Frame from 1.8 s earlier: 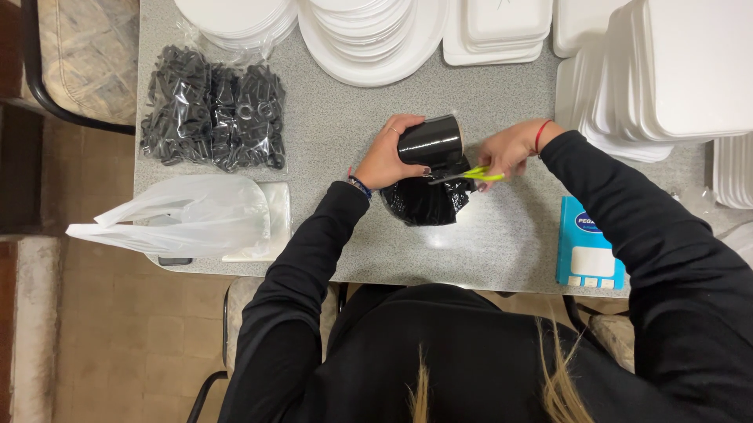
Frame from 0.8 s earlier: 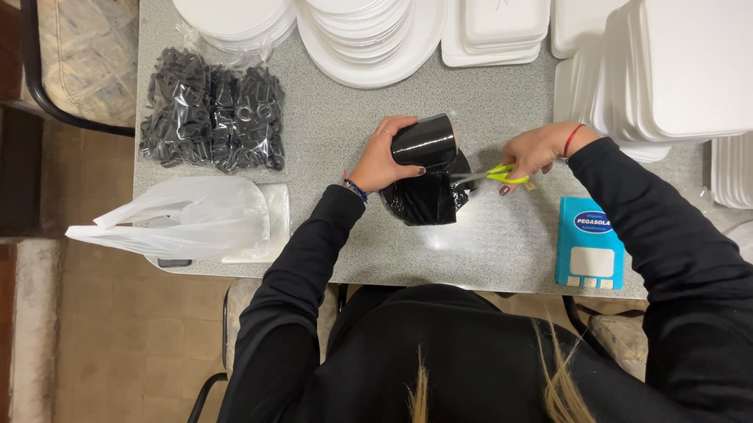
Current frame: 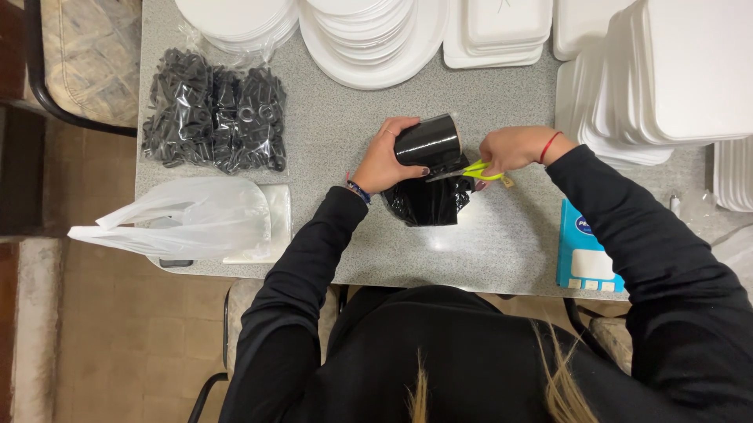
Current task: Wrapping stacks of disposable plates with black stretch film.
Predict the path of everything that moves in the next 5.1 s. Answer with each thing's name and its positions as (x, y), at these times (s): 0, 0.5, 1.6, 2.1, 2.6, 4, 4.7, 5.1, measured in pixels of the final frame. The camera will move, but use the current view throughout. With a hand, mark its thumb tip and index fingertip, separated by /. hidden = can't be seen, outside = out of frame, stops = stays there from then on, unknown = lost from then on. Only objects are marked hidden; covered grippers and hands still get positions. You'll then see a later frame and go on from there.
roll of black stretch film: (427, 140) (428, 141) (426, 142) (426, 142) (424, 140) (328, 143) (330, 146) (328, 151)
scissors with yellow-green handles: (466, 172) (458, 174) (444, 178) (440, 182) (438, 183) (500, 151) stops
stack of round plates wrapped in black film: (425, 190) (425, 190) (425, 190) (425, 190) (425, 190) (425, 190) (416, 164) (420, 164)
left hand: (425, 172)/(418, 121) (425, 173)/(419, 123) (424, 173)/(416, 122) (423, 174)/(415, 123) (422, 172)/(412, 123) (339, 160)/(304, 137) (342, 163)/(306, 132) (424, 179)/(431, 146)
right hand: (482, 187)/(493, 166) (470, 191)/(489, 178) (452, 190)/(466, 187) (448, 191)/(461, 190) (443, 193)/(462, 192) (496, 162)/(512, 164) (455, 166)/(457, 144) (443, 177)/(440, 165)

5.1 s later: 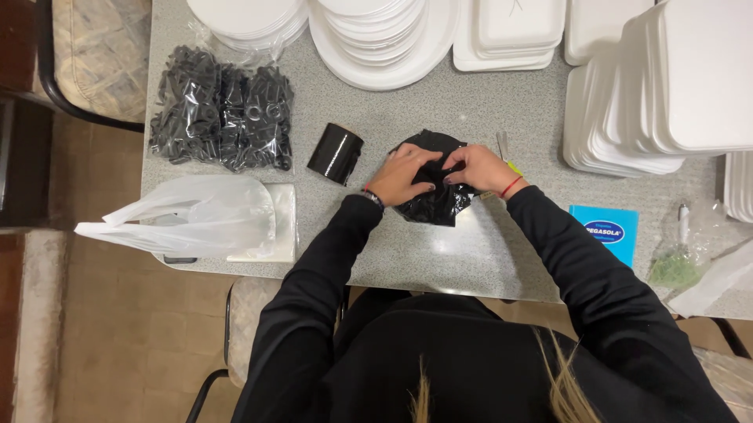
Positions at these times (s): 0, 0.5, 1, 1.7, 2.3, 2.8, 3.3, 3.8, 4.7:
stack of round plates wrapped in black film: (431, 179) (433, 173) (434, 168) (433, 167) (440, 166) (424, 153) (439, 195) (441, 239) (475, 280)
left hand: (429, 184)/(436, 151) (416, 182)/(412, 173) (417, 177)/(412, 174) (407, 162)/(404, 145) (431, 166)/(406, 135) (401, 159)/(386, 141) (402, 182)/(389, 158) (404, 209)/(385, 168) (424, 197)/(407, 146)
right hand: (447, 181)/(445, 169) (448, 178)/(450, 168) (445, 163)/(449, 157) (445, 154)/(451, 128) (450, 151)/(462, 136) (430, 203)/(445, 149) (441, 179)/(459, 125) (442, 159)/(454, 137) (537, 155)/(554, 102)

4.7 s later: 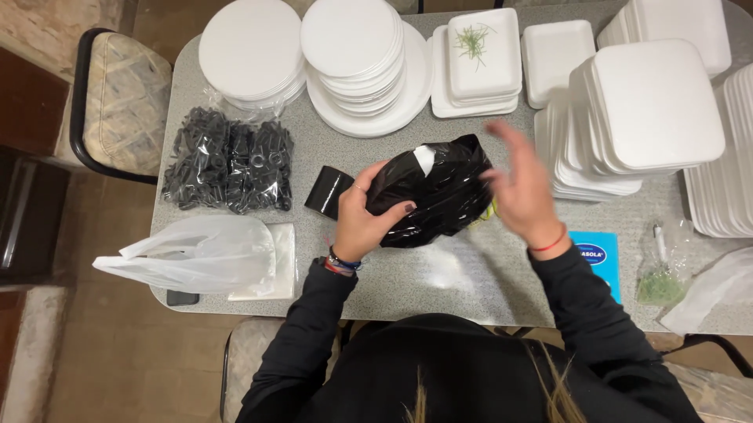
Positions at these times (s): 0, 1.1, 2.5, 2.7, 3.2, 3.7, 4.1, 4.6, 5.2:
stack of round plates wrapped in black film: (429, 192) (428, 193) (429, 192) (443, 198) (441, 214) (422, 216) (433, 208) (430, 164) (423, 150)
left hand: (412, 206)/(394, 164) (409, 169)/(404, 138) (400, 199)/(382, 172) (422, 205)/(383, 145) (433, 222)/(426, 184) (432, 221)/(418, 192) (421, 212)/(416, 152) (388, 176)/(373, 143) (344, 186)/(376, 165)
right hand: (500, 161)/(506, 117) (476, 143)/(478, 96) (489, 162)/(480, 147) (473, 174)/(477, 151) (440, 218)/(459, 148) (424, 221)/(423, 170) (443, 193)/(449, 167) (485, 132)/(467, 145) (468, 172)/(468, 151)

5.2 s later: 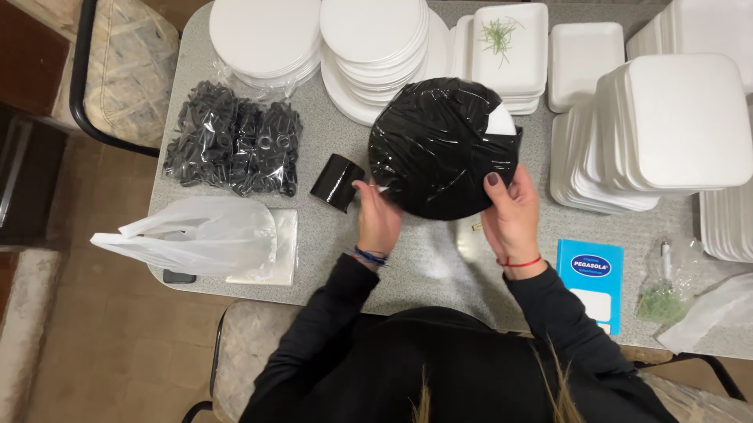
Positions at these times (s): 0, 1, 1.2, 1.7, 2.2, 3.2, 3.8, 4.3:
roll of black stretch film: (338, 182) (338, 182) (338, 182) (348, 177) (373, 177) (463, 220) (465, 218) (469, 220)
stack of round plates wrapped in black film: (445, 149) (434, 220) (429, 218) (419, 212) stops
left hand: (356, 177)/(391, 158) (407, 195)/(417, 174) (372, 179)/(365, 158) (355, 177)/(325, 152) (361, 184)/(366, 169) (436, 219)/(431, 200) (429, 214)/(434, 210) (454, 197)/(454, 190)
right hand: (489, 177)/(491, 155) (495, 205)/(477, 185) (472, 215)/(465, 201) (453, 206)/(454, 198) (430, 228)/(441, 187) (474, 245)/(490, 200) (476, 238)/(490, 198) (480, 220)/(481, 199)

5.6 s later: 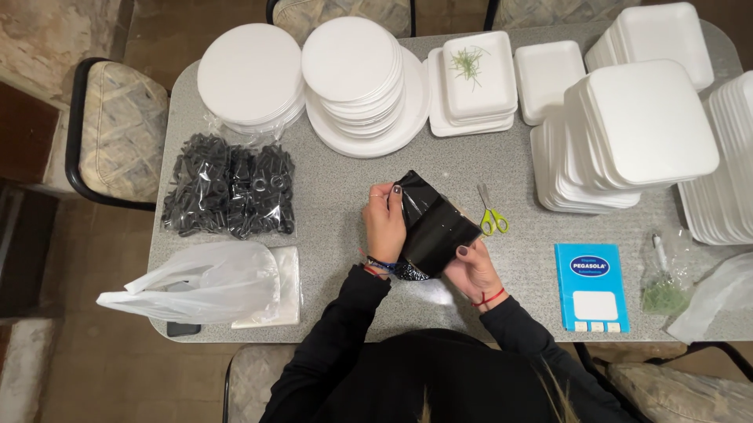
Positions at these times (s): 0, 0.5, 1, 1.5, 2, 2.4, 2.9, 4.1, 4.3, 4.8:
roll of black stretch film: (444, 240) (443, 235) (453, 230) (458, 244) (465, 250) (470, 252) (469, 261) (475, 241) (477, 234) (491, 246)
left hand: (396, 188)/(394, 190) (377, 179)/(379, 182) (382, 155)/(383, 157) (380, 150)/(382, 152) (371, 150)/(375, 153) (370, 153)/(373, 156) (372, 169)/(370, 170) (351, 138)/(351, 137) (359, 100)/(359, 101) (384, 62)/(381, 66)
right hand: (458, 248)/(443, 219) (465, 233)/(443, 217) (491, 222)/(456, 207) (492, 240)/(463, 223) (494, 246)/(468, 229) (485, 259)/(468, 237) (477, 249)/(475, 243) (500, 236)/(476, 226) (508, 238)/(486, 223) (528, 255)/(487, 229)

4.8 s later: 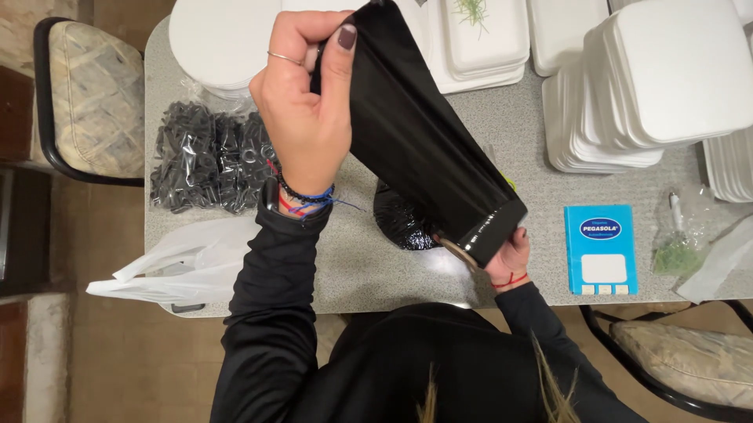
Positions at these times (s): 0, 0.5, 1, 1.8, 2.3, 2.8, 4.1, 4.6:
roll of black stretch film: (486, 231) (496, 233) (478, 235) (470, 236) (470, 236) (472, 236) stops
left hand: (346, 30)/(343, 35) (319, 70)/(316, 75) (330, 113)/(326, 114) (344, 123)/(335, 121) (366, 146)/(359, 134) (382, 184)/(378, 172) (416, 191)/(384, 169) (413, 194)/(378, 169)
right hand: (528, 229)/(485, 199) (529, 238)/(493, 215) (485, 231)/(480, 224) (473, 225)/(474, 226) (471, 225)/(472, 226) (472, 226)/(475, 226) stops

